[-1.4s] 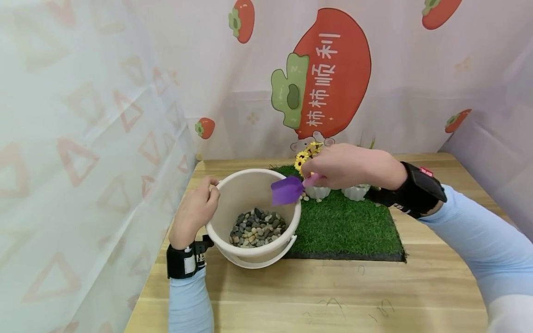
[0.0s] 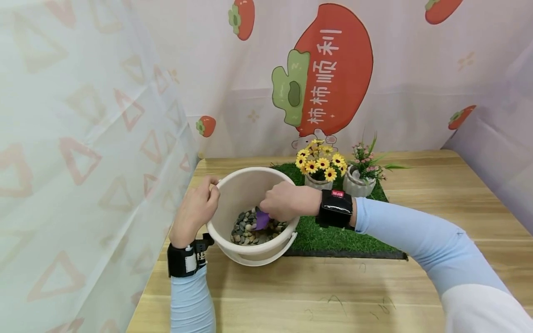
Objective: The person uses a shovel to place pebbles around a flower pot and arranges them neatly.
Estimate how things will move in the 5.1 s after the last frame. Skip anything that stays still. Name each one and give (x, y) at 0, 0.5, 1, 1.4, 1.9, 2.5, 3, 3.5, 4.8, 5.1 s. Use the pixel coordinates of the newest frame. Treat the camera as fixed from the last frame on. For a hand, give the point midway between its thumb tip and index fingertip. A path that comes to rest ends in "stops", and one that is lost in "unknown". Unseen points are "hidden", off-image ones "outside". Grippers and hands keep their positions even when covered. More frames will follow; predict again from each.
purple shovel with pink handle: (262, 219) (260, 219) (255, 220) (251, 221) (249, 214) (251, 203) (260, 196) (273, 185) (322, 176) (328, 179)
small scoop of pebbles: hidden hidden (243, 225) (238, 228) (229, 220) (227, 206) (236, 198) (249, 187) (296, 173) (304, 175)
right hand: (269, 215) (266, 215) (260, 217) (252, 219) (258, 210) (262, 204) (273, 198) (290, 189) (339, 184) (345, 188)

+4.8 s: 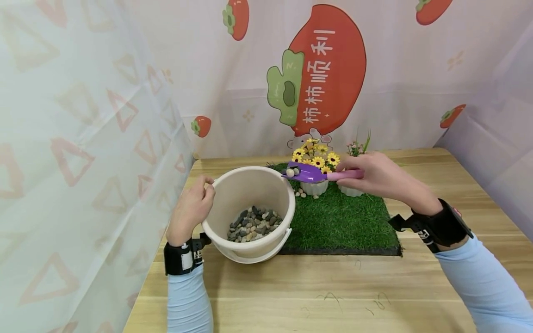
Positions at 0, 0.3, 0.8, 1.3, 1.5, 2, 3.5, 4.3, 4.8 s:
purple shovel with pink handle: (317, 175) (324, 177) (328, 186) (333, 193) (333, 194) (333, 200) (338, 200) (349, 192) (354, 187)
small scoop of pebbles: (292, 172) (300, 174) (307, 182) (312, 187) (313, 188) (313, 193) (308, 198) stops
right hand: (334, 183) (340, 186) (345, 194) (346, 200) (347, 202) (343, 205) (351, 203) (360, 196) (363, 188)

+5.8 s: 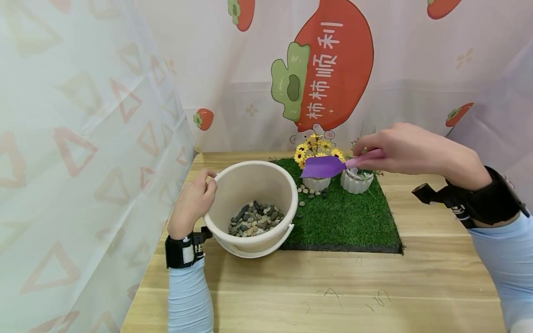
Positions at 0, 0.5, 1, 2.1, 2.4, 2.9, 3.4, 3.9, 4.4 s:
purple shovel with pink handle: (333, 166) (318, 174) (288, 191) (271, 211) (266, 214) (258, 220) (254, 217) stops
right hand: (355, 169) (339, 175) (304, 188) (275, 203) (271, 206) (263, 217) (261, 213) stops

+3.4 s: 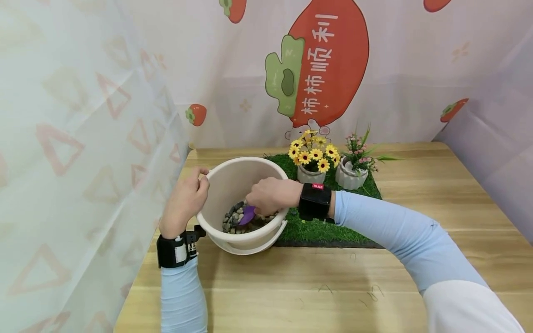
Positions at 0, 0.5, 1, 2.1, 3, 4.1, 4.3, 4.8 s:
purple shovel with pink handle: (247, 215) (247, 214) (246, 212) (242, 212) (244, 197) (258, 181) (266, 177) (296, 163)
scoop of mixed pebbles: (236, 216) (236, 216) (234, 217) (228, 219) (225, 198) (237, 178) (244, 174) (273, 158)
right hand: (254, 211) (252, 210) (251, 209) (247, 209) (254, 198) (270, 186) (279, 184) (311, 171)

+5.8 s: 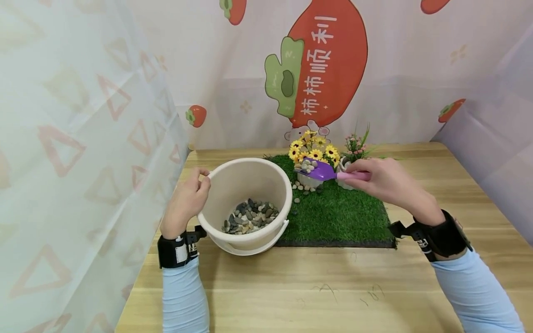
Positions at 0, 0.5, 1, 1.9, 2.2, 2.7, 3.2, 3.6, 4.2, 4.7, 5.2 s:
purple shovel with pink handle: (329, 173) (336, 181) (349, 187) (356, 194) (356, 193) (355, 192) (354, 191) (355, 193) (358, 191) (360, 191) (359, 199)
scoop of mixed pebbles: (306, 166) (314, 172) (331, 179) (342, 185) (340, 184) (337, 182) (334, 183) stops
right hand: (341, 180) (348, 188) (359, 195) (364, 200) (363, 199) (360, 197) (364, 198) (368, 199) (374, 198) (374, 198) (372, 204)

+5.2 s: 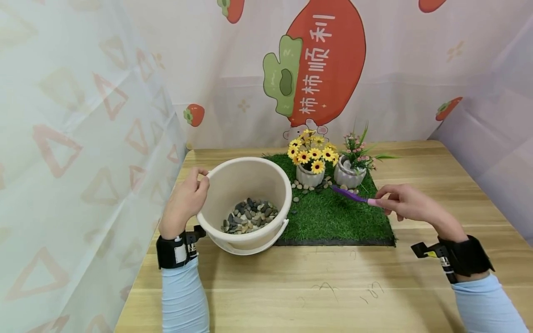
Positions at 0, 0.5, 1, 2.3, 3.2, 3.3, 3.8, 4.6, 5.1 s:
purple shovel with pink handle: (358, 198) (357, 205) (348, 178) (290, 173) (268, 198) (266, 203) (266, 206) (257, 221) (255, 218)
right hand: (371, 203) (370, 204) (365, 178) (310, 170) (276, 185) (274, 189) (272, 192) (258, 212) (259, 213)

